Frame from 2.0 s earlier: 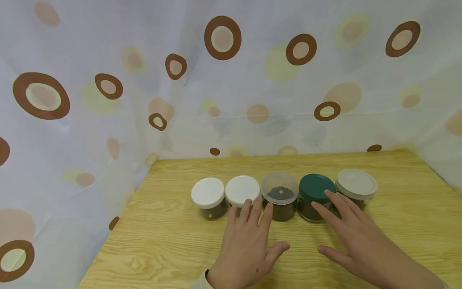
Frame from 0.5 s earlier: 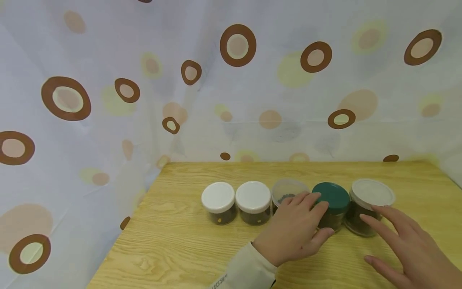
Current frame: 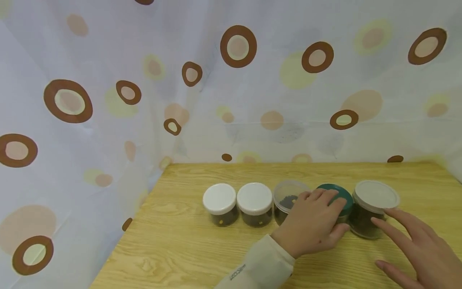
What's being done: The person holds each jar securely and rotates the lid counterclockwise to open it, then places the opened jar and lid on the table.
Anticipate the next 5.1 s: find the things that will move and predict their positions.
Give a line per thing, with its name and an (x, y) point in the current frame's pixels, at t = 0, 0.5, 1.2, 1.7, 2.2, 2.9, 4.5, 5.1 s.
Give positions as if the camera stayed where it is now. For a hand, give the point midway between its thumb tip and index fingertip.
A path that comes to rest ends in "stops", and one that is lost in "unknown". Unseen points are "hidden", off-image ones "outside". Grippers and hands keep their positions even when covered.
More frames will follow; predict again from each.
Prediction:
clear glass jar of dark tea leaves: (369, 218) (369, 218) (369, 218) (369, 218) (369, 218) (369, 218) (376, 219) (387, 213)
beige jar lid: (376, 196) (376, 196) (376, 196) (376, 196) (376, 196) (376, 196) (384, 200) (394, 192)
left hand: (347, 211) (355, 209) (361, 202) (370, 203) (378, 206) (379, 203) (385, 203) (388, 189)
right hand: (370, 237) (374, 238) (380, 240) (387, 242) unknown

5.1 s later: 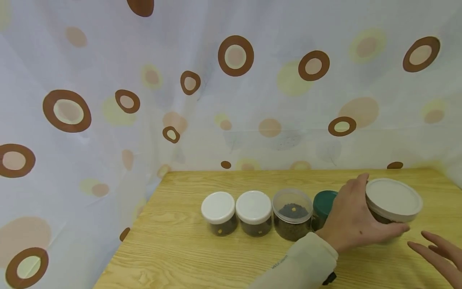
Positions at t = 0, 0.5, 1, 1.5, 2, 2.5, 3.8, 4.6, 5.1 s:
clear glass jar of dark tea leaves: (386, 221) (361, 213) (320, 223) (297, 237) (279, 244) (280, 256) (302, 274) (297, 270) (296, 269)
beige jar lid: (393, 199) (368, 196) (324, 209) (302, 226) (281, 233) (284, 246) (312, 267) (314, 265) (311, 263)
left hand: (388, 196) (371, 197) (330, 208) (308, 226) (288, 232) (290, 243) (311, 260) (301, 261) (295, 259)
right hand: (402, 258) (389, 261) (382, 255) (371, 252) (360, 250) (347, 251) (305, 255) (309, 254) (308, 253)

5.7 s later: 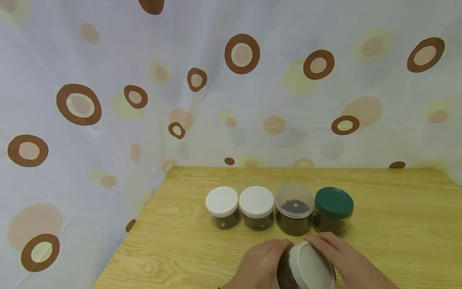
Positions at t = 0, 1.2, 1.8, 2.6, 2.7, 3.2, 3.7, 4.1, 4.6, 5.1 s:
right hand: (310, 259) (307, 257) (309, 246) (311, 255) (310, 257) (304, 258) unknown

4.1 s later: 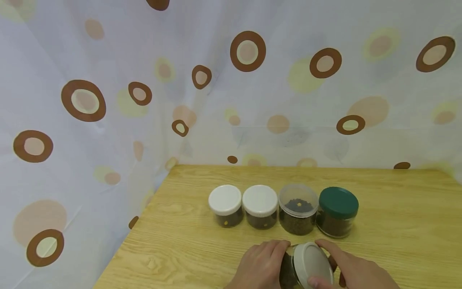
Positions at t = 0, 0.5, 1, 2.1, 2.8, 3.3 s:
clear glass jar of dark tea leaves: (297, 270) (296, 270) (295, 268) (293, 269) (296, 264) (308, 256)
beige jar lid: (313, 267) (313, 267) (312, 265) (312, 268) (332, 260) (364, 268)
left hand: (296, 259) (295, 260) (297, 261) (296, 263) (299, 261) (307, 256)
right hand: (314, 251) (307, 261) (309, 257) (305, 260) (326, 252) (356, 257)

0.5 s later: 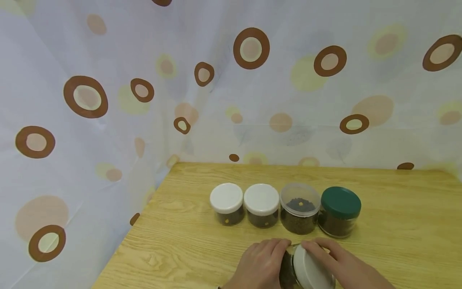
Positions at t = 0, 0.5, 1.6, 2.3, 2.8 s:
clear glass jar of dark tea leaves: (297, 270) (296, 268) (295, 269) (297, 264) (309, 256)
beige jar lid: (314, 267) (313, 265) (314, 267) (334, 260) (366, 268)
left hand: (296, 260) (298, 261) (297, 262) (301, 261) (309, 256)
right hand: (309, 261) (310, 256) (307, 260) (327, 252) (358, 257)

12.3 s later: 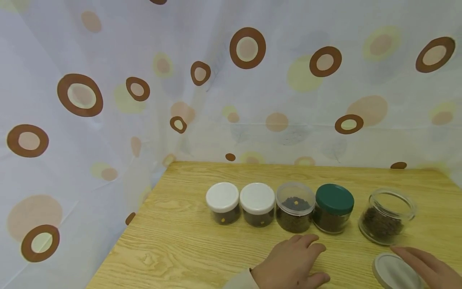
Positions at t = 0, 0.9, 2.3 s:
left hand: (329, 258) (346, 220) (339, 200)

